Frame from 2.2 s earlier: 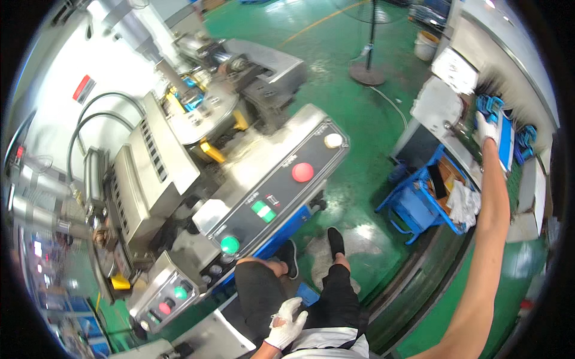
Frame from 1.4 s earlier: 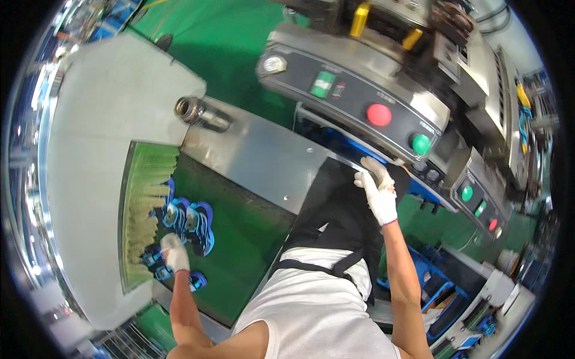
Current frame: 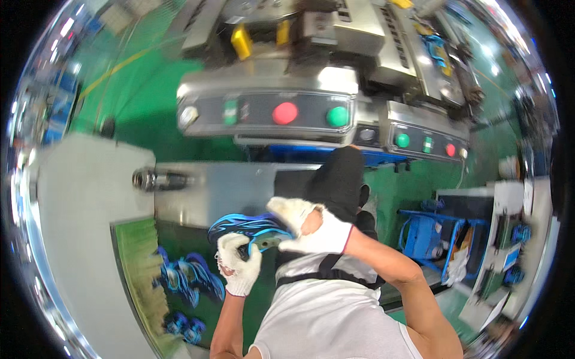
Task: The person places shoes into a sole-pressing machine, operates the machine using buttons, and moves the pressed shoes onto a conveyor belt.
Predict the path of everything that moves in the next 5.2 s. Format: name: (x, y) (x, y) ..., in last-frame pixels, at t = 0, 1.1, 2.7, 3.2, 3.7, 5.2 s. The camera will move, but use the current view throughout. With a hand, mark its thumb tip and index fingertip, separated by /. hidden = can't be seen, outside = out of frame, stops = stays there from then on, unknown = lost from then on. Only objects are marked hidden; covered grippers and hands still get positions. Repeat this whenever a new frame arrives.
blue and black sneaker: (249, 232) (401, 218) (428, 46) (447, 28) stops
blue and black sneaker: (436, 49) (416, 41) (340, 173) (339, 189) (417, 210) (514, 271)
left hand: (254, 247)/(246, 242) (422, 28)/(423, 21) (330, 186)/(341, 178) (340, 192)/(352, 179) (428, 207)/(441, 193) (211, 217)/(208, 213)
right hand: (285, 237)/(276, 203) (399, 232)/(395, 228) (422, 48)/(430, 52) (374, 131)/(395, 109) (379, 246)/(421, 227) (419, 223)/(426, 219)

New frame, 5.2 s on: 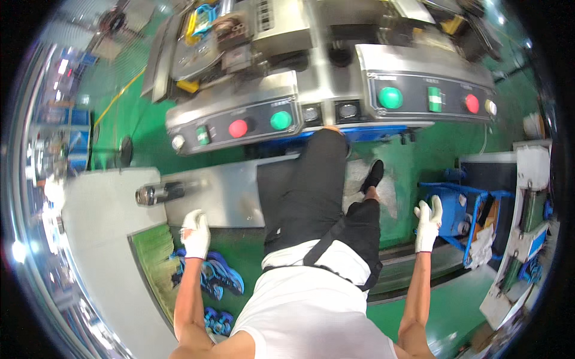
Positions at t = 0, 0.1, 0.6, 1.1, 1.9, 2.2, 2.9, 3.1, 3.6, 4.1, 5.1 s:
blue and black sneaker: (225, 274) (225, 274) (221, 273) (213, 241) (343, 191) (343, 188) (253, 80) (196, 29) (235, 17) (188, 13) (188, 13)
blue and black sneaker: (203, 18) (203, 18) (203, 18) (203, 18) (210, 29) (209, 31) (200, 197) (207, 197) (199, 197) (204, 198) (400, 214)
left hand: (205, 218)/(203, 214) (182, 242)/(180, 241) (223, 277)/(220, 284) (221, 247)/(216, 242) (223, 17)/(198, 11) (210, 16)/(192, 10) (203, 213)/(190, 200) (217, 217)/(203, 205) (218, 219)/(203, 207) (219, 212)/(203, 202) (382, 208)/(393, 191)
right hand: (428, 206)/(438, 199) (412, 192)/(423, 180) (334, 180)/(334, 155) (239, 237)/(228, 217) (349, 220)/(348, 193) (346, 222)/(353, 192) (266, 104)/(273, 89) (195, 29)/(202, 26) (227, 20)/(239, 14) (204, 130)/(190, 93) (353, 228)/(392, 196)

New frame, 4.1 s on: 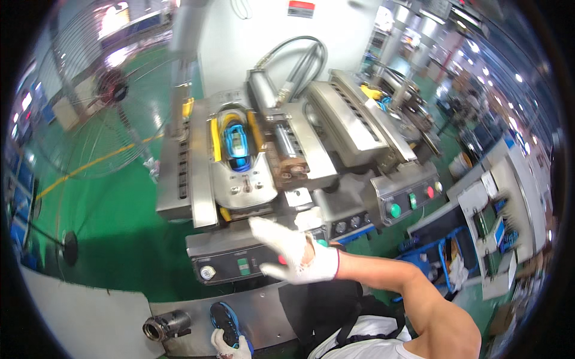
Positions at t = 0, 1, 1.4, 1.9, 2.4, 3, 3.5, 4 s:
blue and black sneaker: (228, 327) (420, 268) (481, 232) (492, 211) (494, 205) stops
left hand: (241, 338)/(221, 331) (405, 274)/(411, 260) (427, 293)/(433, 276) (376, 298)/(376, 288) (315, 308)/(312, 303) outside outside outside
right hand: (265, 260)/(255, 224) (392, 295)/(403, 267) (474, 239)/(475, 240) (486, 206)/(488, 219) (402, 254)/(402, 246) (311, 276)/(305, 264) (314, 278)/(309, 265) (314, 282)/(307, 269)

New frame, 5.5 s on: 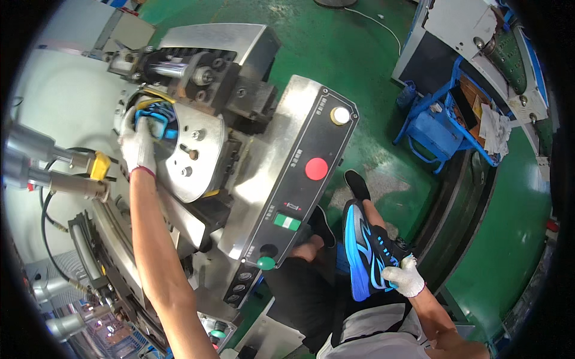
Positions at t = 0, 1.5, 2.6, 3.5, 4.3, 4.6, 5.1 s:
blue and black sneaker: (157, 121) (267, 318) (292, 334) hidden hidden hidden hidden
blue and black sneaker: (370, 253) (162, 117) (107, 141) stops
left hand: (142, 118)/(133, 109) (290, 336)/(293, 329) (298, 314)/(295, 310) (383, 314)/(388, 304) outside outside outside
right hand: (381, 272)/(380, 265) (157, 110)/(168, 90) (313, 311)/(308, 274) (548, 129)/(549, 128) (407, 215)/(410, 192) (329, 270)/(315, 252) (299, 338)/(281, 328)

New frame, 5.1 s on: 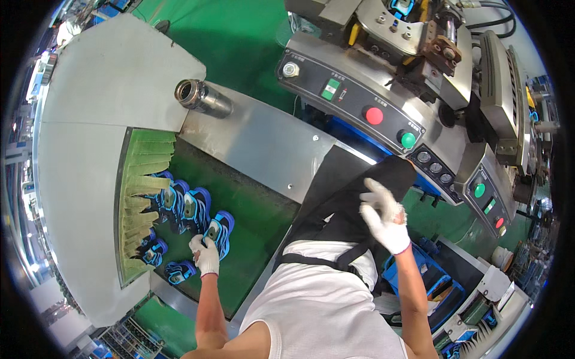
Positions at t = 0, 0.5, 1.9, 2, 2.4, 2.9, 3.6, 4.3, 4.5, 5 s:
blue and black sneaker: (402, 7) (402, 7) (297, 127) (277, 146) (269, 143) (271, 141) (283, 162) (475, 313) (478, 315) (483, 310)
blue and black sneaker: (218, 235) (308, 160) (445, 138) (445, 85) (404, 7) (402, 5) (510, 43) stops
left hand: (207, 239)/(202, 237) (325, 186)/(329, 171) (272, 146)/(265, 117) (265, 159)/(259, 139) (266, 169)/(262, 150) (266, 169)/(265, 152) (273, 158)/(272, 138) (447, 312)/(475, 299) (418, 306)/(441, 301) (387, 241)/(399, 225)
right hand: (365, 211)/(370, 185) (313, 190)/(317, 171) (432, 170)/(435, 150) (444, 118)/(443, 106) outside outside/(404, 4) (363, 163)/(396, 134) (455, 288)/(466, 303) (475, 311)/(468, 326) (479, 305)/(473, 311)

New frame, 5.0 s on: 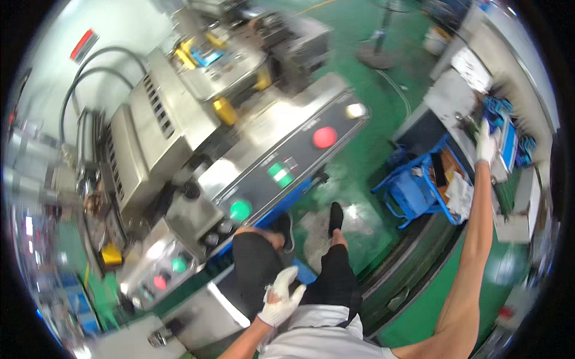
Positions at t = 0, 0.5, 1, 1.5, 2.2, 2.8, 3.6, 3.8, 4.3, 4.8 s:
blue and black sneaker: (495, 115) (509, 113) stops
blue and black sneaker: (205, 56) (205, 56) (205, 56) (205, 56) (205, 56) (205, 56) (221, 70) (239, 201) (257, 270) (256, 268)
blue and black sneaker: hidden outside outside outside (202, 307) (330, 265) (347, 235) (347, 189) (247, 60) (237, 64)
left hand: (304, 285)/(297, 267) outside outside outside (219, 321)/(212, 317) (226, 100)/(214, 83) (180, 68)/(180, 55) (212, 223)/(209, 214) (251, 299)/(259, 291) (250, 298)/(258, 290)
right hand: (484, 127)/(491, 131) (242, 262)/(241, 246) (243, 265)/(240, 250) (242, 273)/(236, 259) (231, 318)/(217, 301) (346, 280)/(339, 268) (356, 253)/(357, 240) (351, 215)/(357, 199) (233, 64)/(256, 50) (235, 71)/(245, 65)

